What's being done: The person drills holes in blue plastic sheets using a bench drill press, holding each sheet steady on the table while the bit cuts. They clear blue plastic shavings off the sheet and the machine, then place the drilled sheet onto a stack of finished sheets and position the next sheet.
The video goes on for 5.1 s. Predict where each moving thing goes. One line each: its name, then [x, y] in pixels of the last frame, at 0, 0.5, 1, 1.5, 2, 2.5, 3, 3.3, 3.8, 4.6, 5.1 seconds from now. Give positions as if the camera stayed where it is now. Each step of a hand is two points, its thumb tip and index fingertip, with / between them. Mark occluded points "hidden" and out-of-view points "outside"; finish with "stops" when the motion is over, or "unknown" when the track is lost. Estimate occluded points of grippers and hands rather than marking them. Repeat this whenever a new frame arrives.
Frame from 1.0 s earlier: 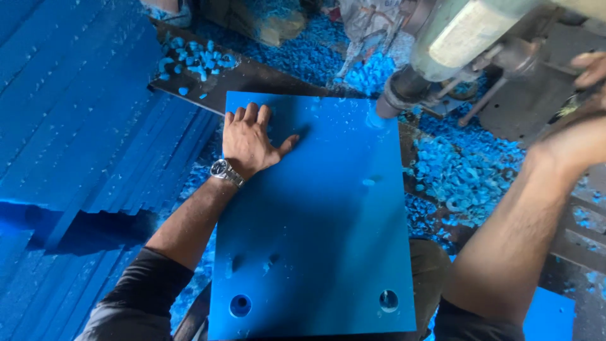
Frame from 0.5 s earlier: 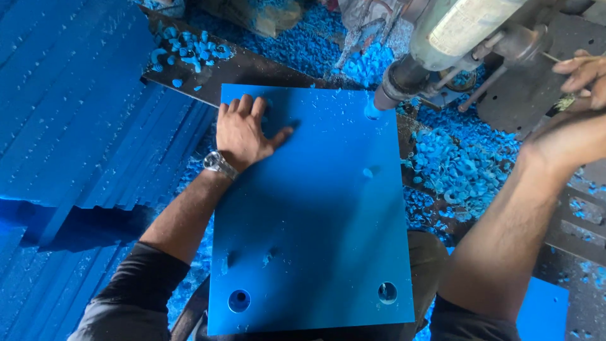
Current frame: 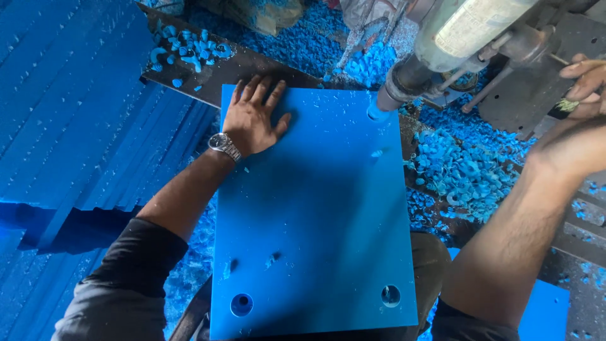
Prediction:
metal drill press feed handle: [562, 63] [563, 59] [582, 72] [567, 63] [564, 62] [558, 65] [559, 68] [555, 72] [558, 74] [514, 87] [492, 93]
left hand: [287, 115]/[283, 79] [337, 133]/[305, 82] [310, 116]/[277, 78] [308, 111]/[275, 77] [312, 115]/[276, 76] [312, 118]/[276, 78] [312, 118]/[276, 77] [312, 118]/[277, 78] [313, 118]/[277, 77] [316, 120]/[281, 79] [310, 118]/[283, 79]
right hand: outside/[571, 105] outside/[571, 100] outside/[576, 93] outside/[563, 100] [605, 105]/[561, 109] outside/[564, 119] [602, 114]/[566, 122] [594, 118]/[561, 124] [600, 123]/[563, 127] unknown

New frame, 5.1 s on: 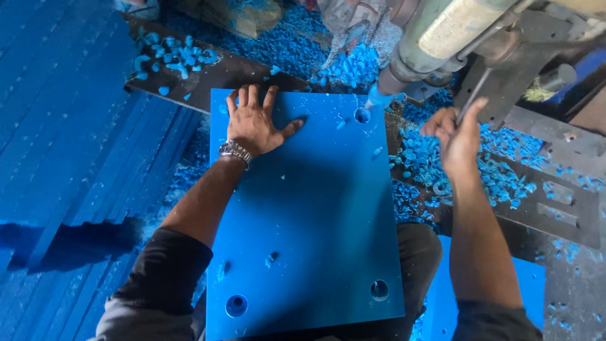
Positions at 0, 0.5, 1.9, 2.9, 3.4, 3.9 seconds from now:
blue plastic sheet with corner holes: [301, 210] [297, 233] stops
metal drill press feed handle: [473, 95] [481, 81] [487, 78] [485, 79] [485, 75] [486, 74]
left hand: [300, 122]/[271, 83] [280, 148]/[252, 112] [348, 158]/[340, 155] [339, 132]/[334, 120] [347, 117]/[345, 103] [385, 166]/[376, 165]
right hand: [488, 102]/[453, 133] [495, 95]/[463, 122] [494, 93]/[460, 119] stops

